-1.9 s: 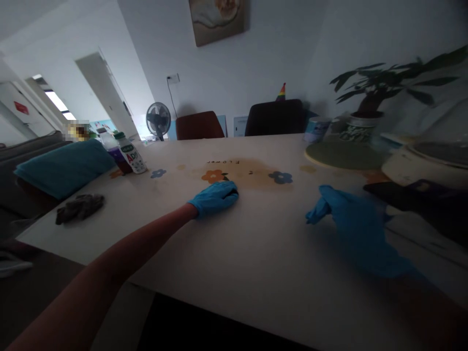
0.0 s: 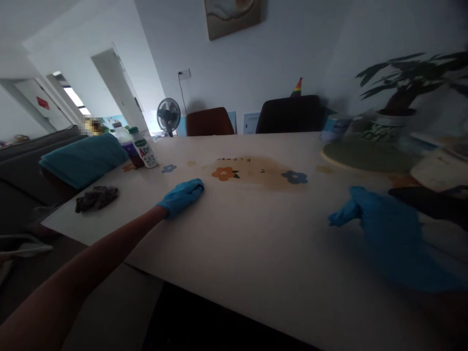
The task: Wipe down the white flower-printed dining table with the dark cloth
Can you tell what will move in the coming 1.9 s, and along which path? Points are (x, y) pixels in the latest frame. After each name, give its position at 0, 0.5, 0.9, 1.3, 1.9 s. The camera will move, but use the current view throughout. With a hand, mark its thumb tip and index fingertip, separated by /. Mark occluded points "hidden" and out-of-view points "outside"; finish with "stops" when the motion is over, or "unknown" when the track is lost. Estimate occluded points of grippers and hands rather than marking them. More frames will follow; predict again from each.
small dark wiping cloth: (199, 190) (291, 210) (327, 202) (270, 189) (217, 178)
left hand: (200, 188)/(202, 191) (291, 212)/(289, 214) (326, 200)/(321, 200) (288, 187)/(288, 187) (213, 178)/(216, 181)
right hand: (347, 189)/(338, 216) (361, 185)/(349, 211) (373, 185)/(358, 210) (370, 185)/(358, 211) (363, 189)/(351, 213)

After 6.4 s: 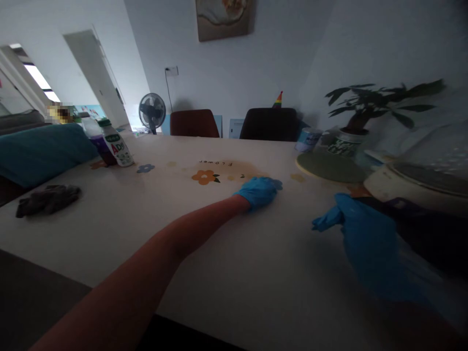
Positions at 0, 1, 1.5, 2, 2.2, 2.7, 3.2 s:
small dark wiping cloth: hidden hidden (176, 169) (215, 180) (233, 187) hidden hidden
left hand: (272, 190)/(276, 190) (172, 161)/(170, 168) (181, 163)/(181, 169) (217, 178)/(218, 180) (233, 183)/(234, 187) (271, 191)/(278, 191) (274, 186)/(271, 189)

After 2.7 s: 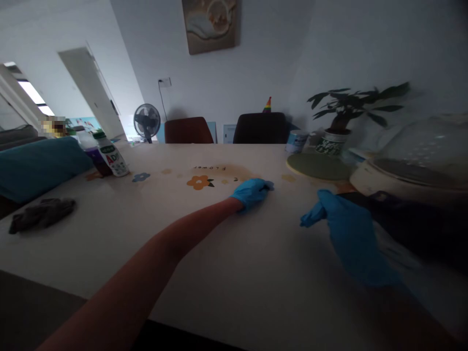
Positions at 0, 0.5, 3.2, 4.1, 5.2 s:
small dark wiping cloth: hidden hidden hidden (229, 183) (172, 172)
right hand: (315, 193)/(306, 217) (318, 192)/(310, 217) (308, 193)/(303, 221) (306, 196)/(304, 222) (298, 198)/(300, 225)

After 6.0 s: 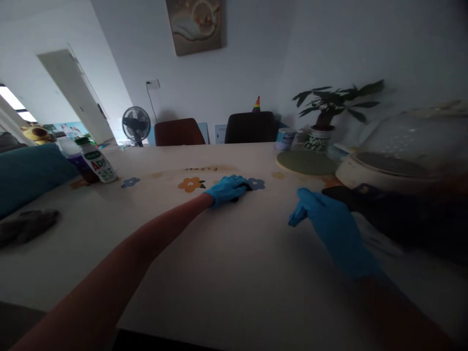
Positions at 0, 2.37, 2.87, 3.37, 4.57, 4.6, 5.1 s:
small dark wiping cloth: (244, 189) hidden (230, 177) hidden (170, 179) (167, 180) (193, 189)
right hand: (297, 191)/(294, 219) (289, 195)/(292, 226) (289, 195)/(292, 226) (287, 191)/(293, 227) (288, 194)/(292, 226) stops

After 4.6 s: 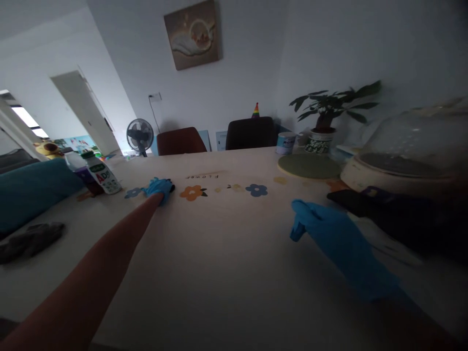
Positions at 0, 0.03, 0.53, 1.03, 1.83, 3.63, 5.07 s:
small dark wiping cloth: (172, 188) (169, 189) (194, 198) (228, 210) hidden (218, 197) (183, 200)
right hand: (290, 201)/(297, 234) (290, 201)/(296, 234) (291, 204)/(294, 235) (295, 202)/(296, 233) (302, 201)/(301, 228) (307, 200)/(303, 225) (303, 203)/(300, 228)

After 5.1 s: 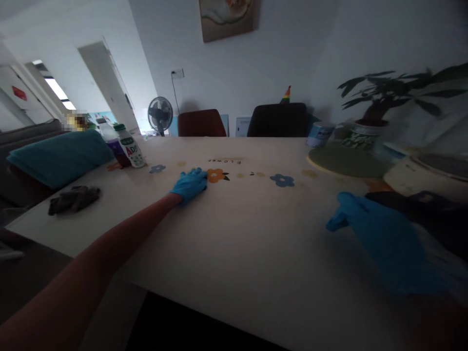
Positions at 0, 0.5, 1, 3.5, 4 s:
small dark wiping cloth: (205, 182) (173, 177) (217, 195) (248, 189) hidden
left hand: (203, 179)/(206, 177) (172, 176)/(174, 176) (220, 202)/(219, 194) (248, 193)/(251, 190) (309, 196)/(302, 195)

